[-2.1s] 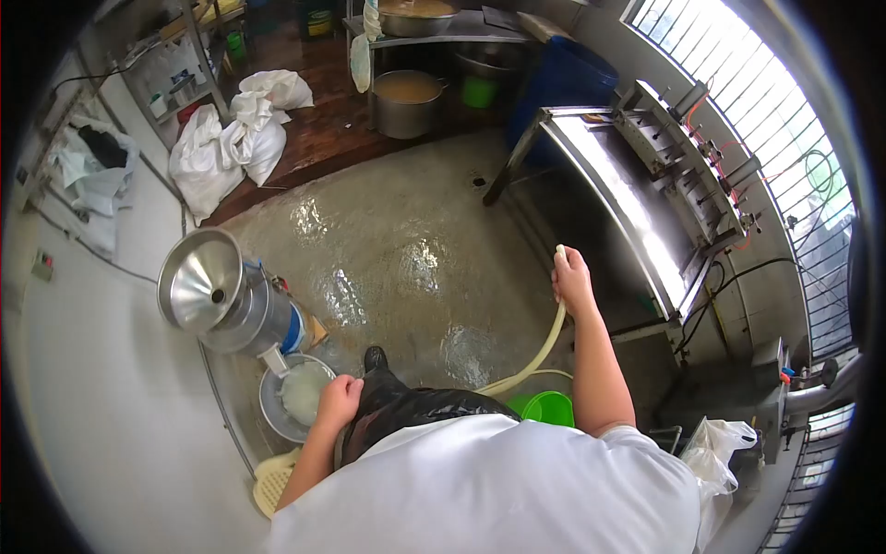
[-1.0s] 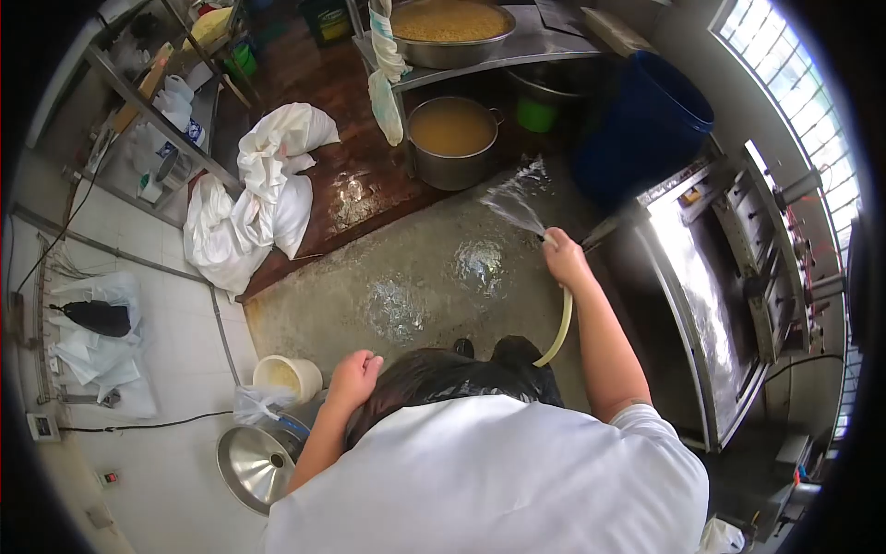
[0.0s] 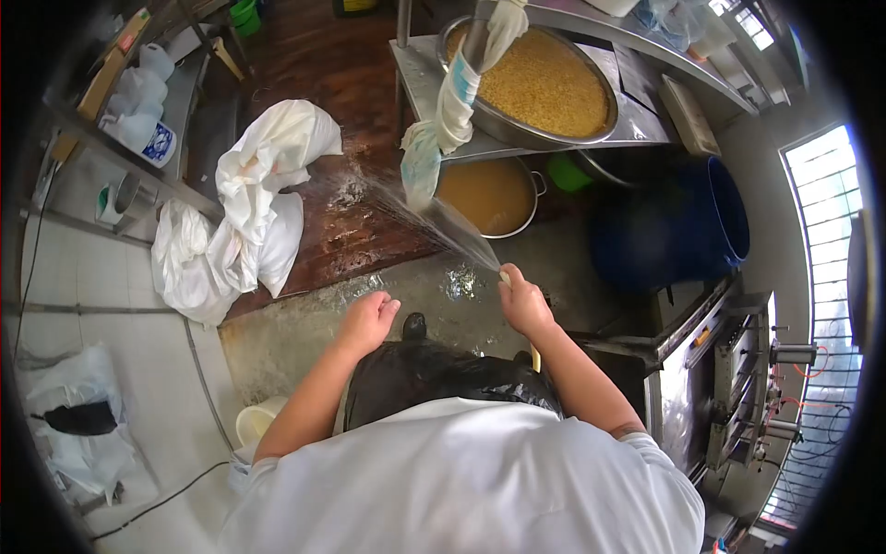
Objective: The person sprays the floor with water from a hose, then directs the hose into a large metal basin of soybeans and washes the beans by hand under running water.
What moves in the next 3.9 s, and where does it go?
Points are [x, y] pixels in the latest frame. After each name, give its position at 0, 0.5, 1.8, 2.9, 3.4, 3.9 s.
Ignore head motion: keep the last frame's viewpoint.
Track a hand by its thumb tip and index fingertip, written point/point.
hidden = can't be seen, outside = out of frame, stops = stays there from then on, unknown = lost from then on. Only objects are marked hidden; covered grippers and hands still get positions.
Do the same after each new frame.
pale yellow water hose: [534, 353] [544, 303] [635, 337] [632, 170] [650, 203] [640, 154]
left hand: [397, 301]/[389, 300] [448, 307]/[436, 307] [555, 219]/[545, 216] [582, 117]/[572, 99] [615, 164]/[611, 161] [652, 164]/[649, 189]
right hand: [501, 283]/[504, 267] [545, 307]/[547, 298] [661, 290]/[666, 288] [638, 175]/[628, 160] [620, 128]/[617, 126] [653, 129]/[640, 126]

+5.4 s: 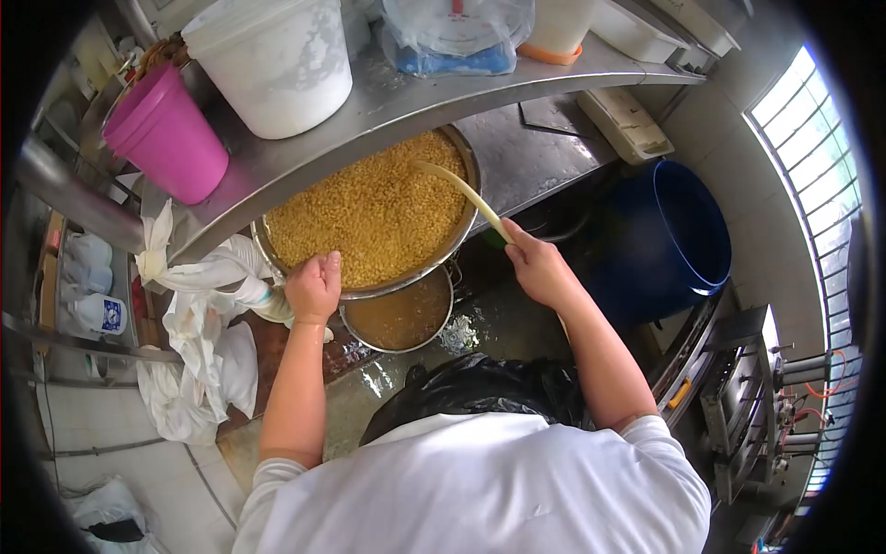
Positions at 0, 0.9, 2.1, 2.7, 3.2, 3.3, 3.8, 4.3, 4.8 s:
pale yellow water hose: [482, 206] [433, 217] [448, 226] [463, 244] [467, 243] [462, 239] [450, 238] [448, 243] [447, 236]
large metal basin of soybeans: [367, 208] [366, 208] [375, 221] [389, 229] [395, 231] [394, 229] [384, 234] stops
left hand: [336, 251]/[326, 269] [347, 250]/[332, 273] [402, 282]/[385, 306] [446, 292]/[431, 315] [451, 295]/[438, 313] [450, 300]/[437, 313] [409, 286]/[397, 292] [337, 210]/[321, 202] [357, 201]/[332, 208]
right hand: [510, 244]/[507, 216] [453, 250]/[451, 224] [476, 256]/[470, 232] [490, 273]/[483, 248] [495, 275]/[488, 251] [494, 275]/[488, 251] [484, 279]/[481, 254] [475, 282]/[477, 259] [475, 274]/[476, 250]

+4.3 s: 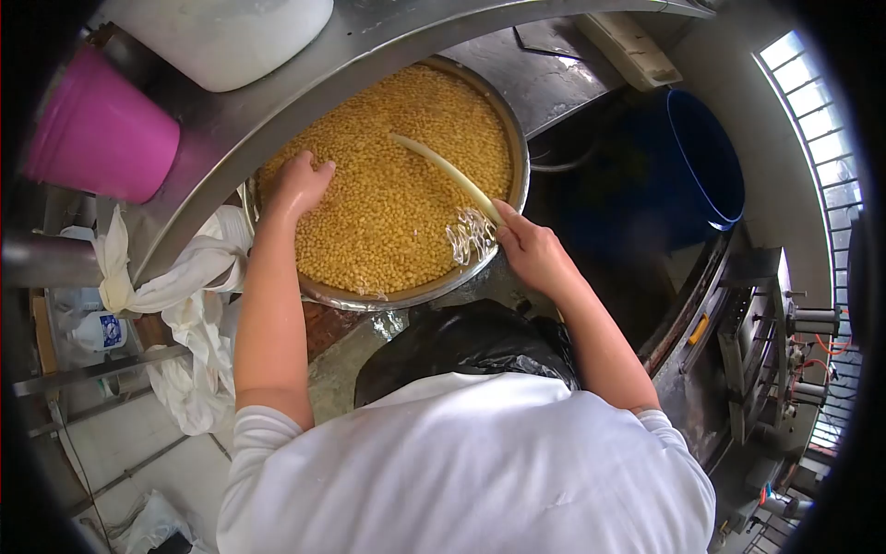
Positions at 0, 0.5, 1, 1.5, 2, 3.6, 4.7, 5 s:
left hand: [328, 160]/[307, 154] [349, 147]/[321, 159] [348, 140]/[334, 155] [348, 154]/[336, 161] [354, 141]/[362, 158] [392, 189]/[393, 182] [355, 186]/[354, 181] [356, 165]/[363, 176]

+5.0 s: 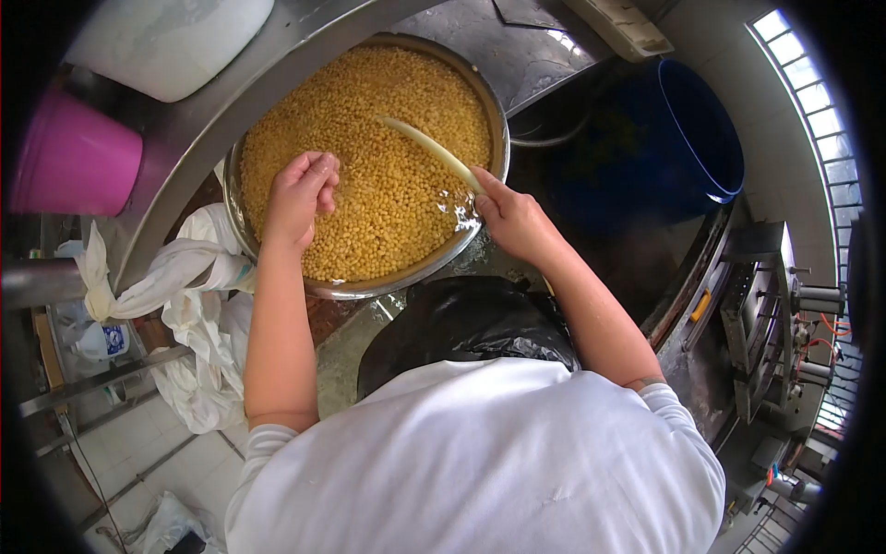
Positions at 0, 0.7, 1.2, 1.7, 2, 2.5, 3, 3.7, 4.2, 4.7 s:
pale yellow water hose: [443, 155] [446, 157] [432, 144] [418, 131] [447, 154] [442, 152] stops
left hand: [327, 153]/[335, 162] [323, 142]/[330, 146] [319, 128]/[321, 128] [514, 153]/[509, 154] [386, 221]/[375, 210] [359, 225]/[356, 215] [358, 190]/[351, 192] [345, 171]/[336, 175] [344, 141]/[364, 152] [351, 130]/[351, 136]

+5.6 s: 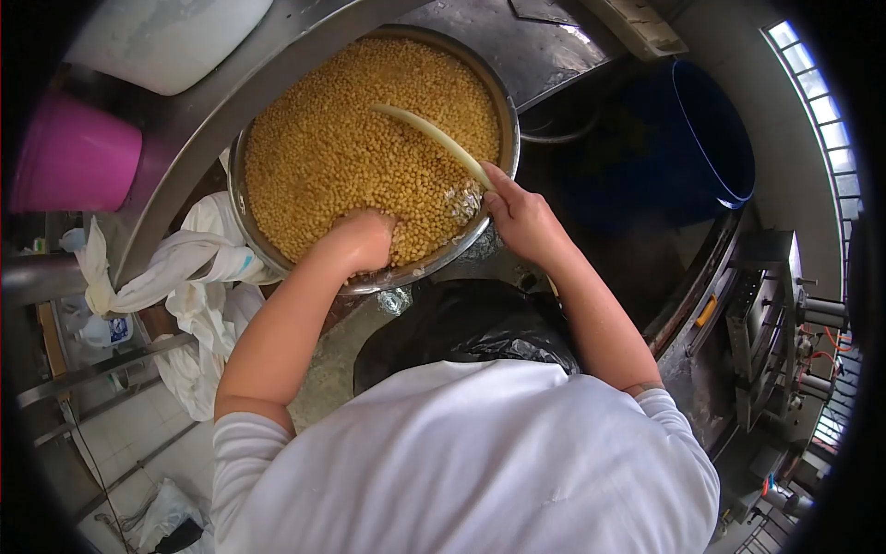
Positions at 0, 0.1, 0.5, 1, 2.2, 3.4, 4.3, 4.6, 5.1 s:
left hand: [377, 245]/[385, 229] [371, 244]/[373, 236] [359, 225]/[352, 221] [357, 200]/[356, 203] [373, 150]/[393, 168] [350, 203]/[337, 162] [425, 272]/[435, 265] [392, 188]/[388, 179] [292, 182]/[288, 174]

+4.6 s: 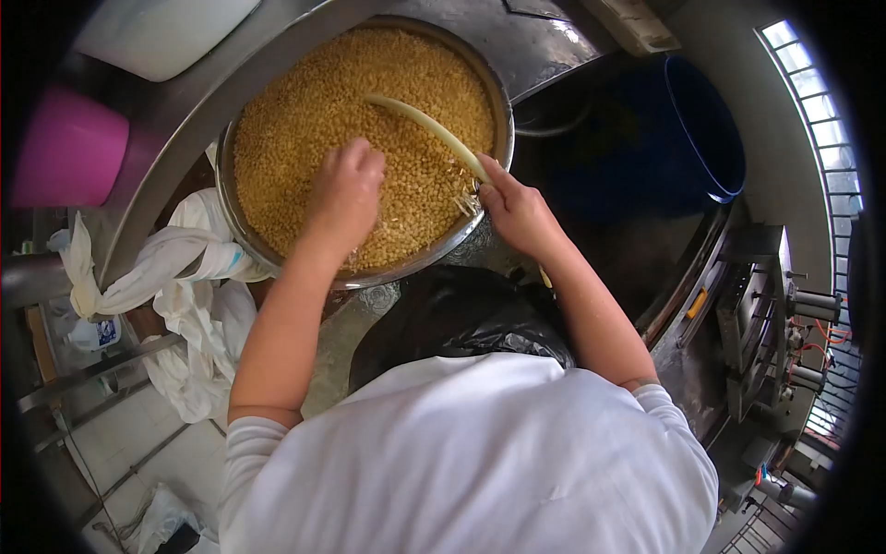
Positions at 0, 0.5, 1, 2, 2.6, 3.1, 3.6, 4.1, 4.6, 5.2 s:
pale yellow water hose: [440, 132] [442, 129] [446, 125] [470, 105] [443, 146] [385, 181] [376, 204] [413, 204] [428, 247] [430, 235]
left hand: [385, 180]/[380, 170] [283, 174]/[278, 165] [302, 226]/[292, 242] unknown
right hand: [483, 185]/[483, 153] [487, 185]/[486, 152] [490, 182]/[489, 151] [510, 139]/[504, 115] [494, 212]/[489, 174] [434, 244]/[437, 204] [412, 263]/[413, 217] [502, 180]/[502, 170] [518, 77]/[518, 76] [490, 42]/[488, 40]

